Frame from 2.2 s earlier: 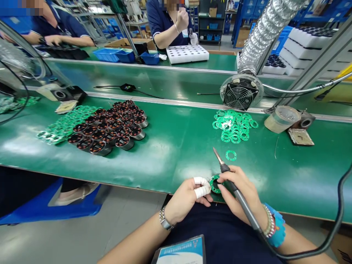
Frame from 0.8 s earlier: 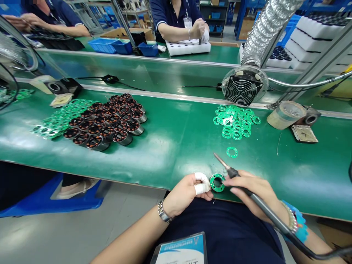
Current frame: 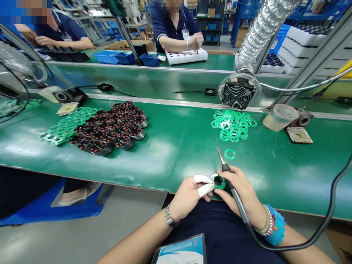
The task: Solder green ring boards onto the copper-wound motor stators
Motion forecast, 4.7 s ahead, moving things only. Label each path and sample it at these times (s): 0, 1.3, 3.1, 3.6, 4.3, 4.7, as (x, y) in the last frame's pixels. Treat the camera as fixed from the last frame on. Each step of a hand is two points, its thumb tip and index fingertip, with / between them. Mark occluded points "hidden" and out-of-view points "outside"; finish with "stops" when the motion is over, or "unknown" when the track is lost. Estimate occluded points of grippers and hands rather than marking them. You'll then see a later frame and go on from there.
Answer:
soldering iron: (234, 191) (264, 209) hidden hidden (239, 187) (239, 185)
right hand: (219, 189)/(219, 175) (245, 203)/(234, 198) unknown

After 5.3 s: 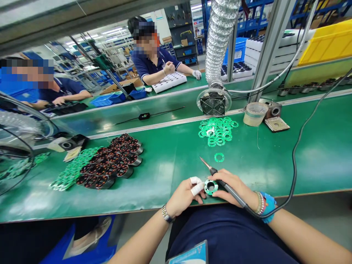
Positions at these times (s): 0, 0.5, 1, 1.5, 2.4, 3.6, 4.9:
soldering iron: (224, 186) (225, 190) (225, 192) (225, 192) (225, 191) (228, 193) (233, 180)
left hand: (207, 184)/(204, 190) (201, 196)/(204, 190) (203, 190)/(204, 198) (201, 194)/(204, 193) (198, 194)/(203, 181) (206, 192)/(207, 197) (211, 208)/(211, 183)
right hand: (213, 193)/(210, 181) (212, 194)/(209, 182) (212, 193)/(209, 182) (212, 194)/(209, 182) (213, 191)/(209, 182) (217, 197)/(213, 187) (223, 179)/(218, 171)

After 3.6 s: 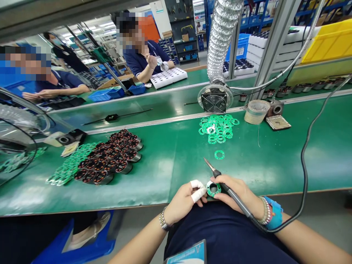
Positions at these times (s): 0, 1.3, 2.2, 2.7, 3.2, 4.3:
soldering iron: (228, 190) (233, 178) (227, 158) (227, 157) (222, 177) (244, 186)
motor stator with green ring board: (213, 189) (212, 190) (183, 103) (147, 113) stops
green ring board: (219, 155) (219, 155) (219, 155) (218, 159) (212, 179) (212, 180)
copper-wound motor stator: hidden hidden hidden hidden (180, 175) (194, 186)
left hand: (207, 189)/(207, 194) (212, 204)/(211, 180) (189, 110)/(181, 105) (143, 156)/(135, 149) (179, 183)/(181, 177) (194, 194)/(197, 179)
right hand: (217, 195)/(213, 184) (224, 176)/(219, 168) (225, 161)/(218, 154) (219, 151)/(216, 156) (211, 176)/(208, 175) (228, 184)/(223, 179)

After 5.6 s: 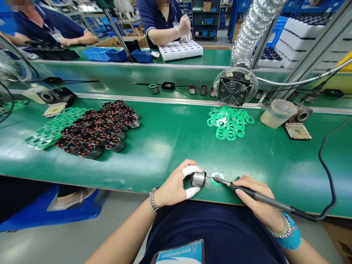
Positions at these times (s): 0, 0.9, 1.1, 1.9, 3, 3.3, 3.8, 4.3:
soldering iron: (254, 194) (303, 142) (267, 186) (251, 183) (224, 179) (237, 175) (235, 175) (239, 183)
green ring board: (218, 179) (218, 179) (218, 179) (224, 180) (210, 182) (208, 181) (207, 182) (206, 183)
copper-wound motor stator: (199, 179) (197, 180) (201, 177) (208, 180) (208, 183) stops
left hand: (196, 187)/(203, 173) (196, 187)/(202, 174) (203, 187)/(204, 168) (212, 192)/(206, 174) (210, 191)/(207, 177) (209, 191)/(210, 183) stops
right hand: (237, 190)/(232, 187) (288, 132)/(285, 125) (250, 181)/(246, 170) (228, 192)/(231, 169) (210, 195)/(205, 176) (220, 177)/(219, 164) (219, 176)/(219, 165) (226, 177)/(223, 172)

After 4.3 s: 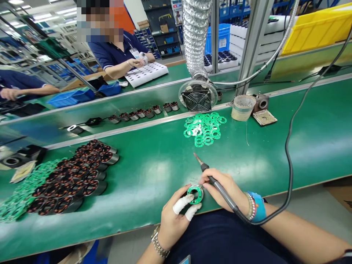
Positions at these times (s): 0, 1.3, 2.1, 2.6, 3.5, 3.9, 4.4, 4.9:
soldering iron: (218, 186) (211, 194) (198, 200) (221, 198) (205, 195) (208, 199) (208, 201) (198, 207)
green ring board: (195, 194) (188, 200) (180, 202) (183, 201) (180, 201) (186, 199) (184, 202) (179, 206)
copper-wound motor stator: (195, 197) (193, 199) (187, 201) (190, 199) (189, 199) (193, 198) (191, 200) (187, 204)
left hand: (196, 204)/(194, 197) (191, 198)/(188, 198) (186, 197)/(184, 197) (185, 198)/(184, 198) (185, 197)/(185, 197) (189, 207)/(192, 206) (191, 205)/(187, 204) (188, 204)/(187, 205)
right hand: (206, 184)/(201, 180) (199, 202)/(193, 188) (188, 195)/(181, 194) (207, 198)/(198, 196) (196, 201)/(187, 197) (197, 203)/(189, 193) (196, 202)/(187, 196) (189, 200)/(179, 196)

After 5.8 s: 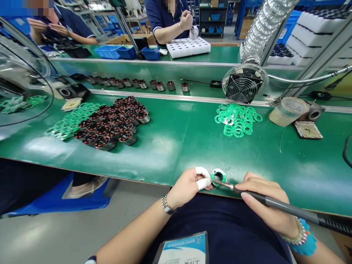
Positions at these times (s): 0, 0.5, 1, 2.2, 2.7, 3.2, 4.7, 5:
soldering iron: (262, 198) (238, 181) (238, 188) (270, 203) (266, 203) (240, 185) stops
right hand: (243, 194)/(235, 191) (226, 184)/(218, 172) (224, 184)/(223, 171) (250, 198)/(241, 192) (249, 199)/(238, 194) (223, 184)/(221, 170) stops

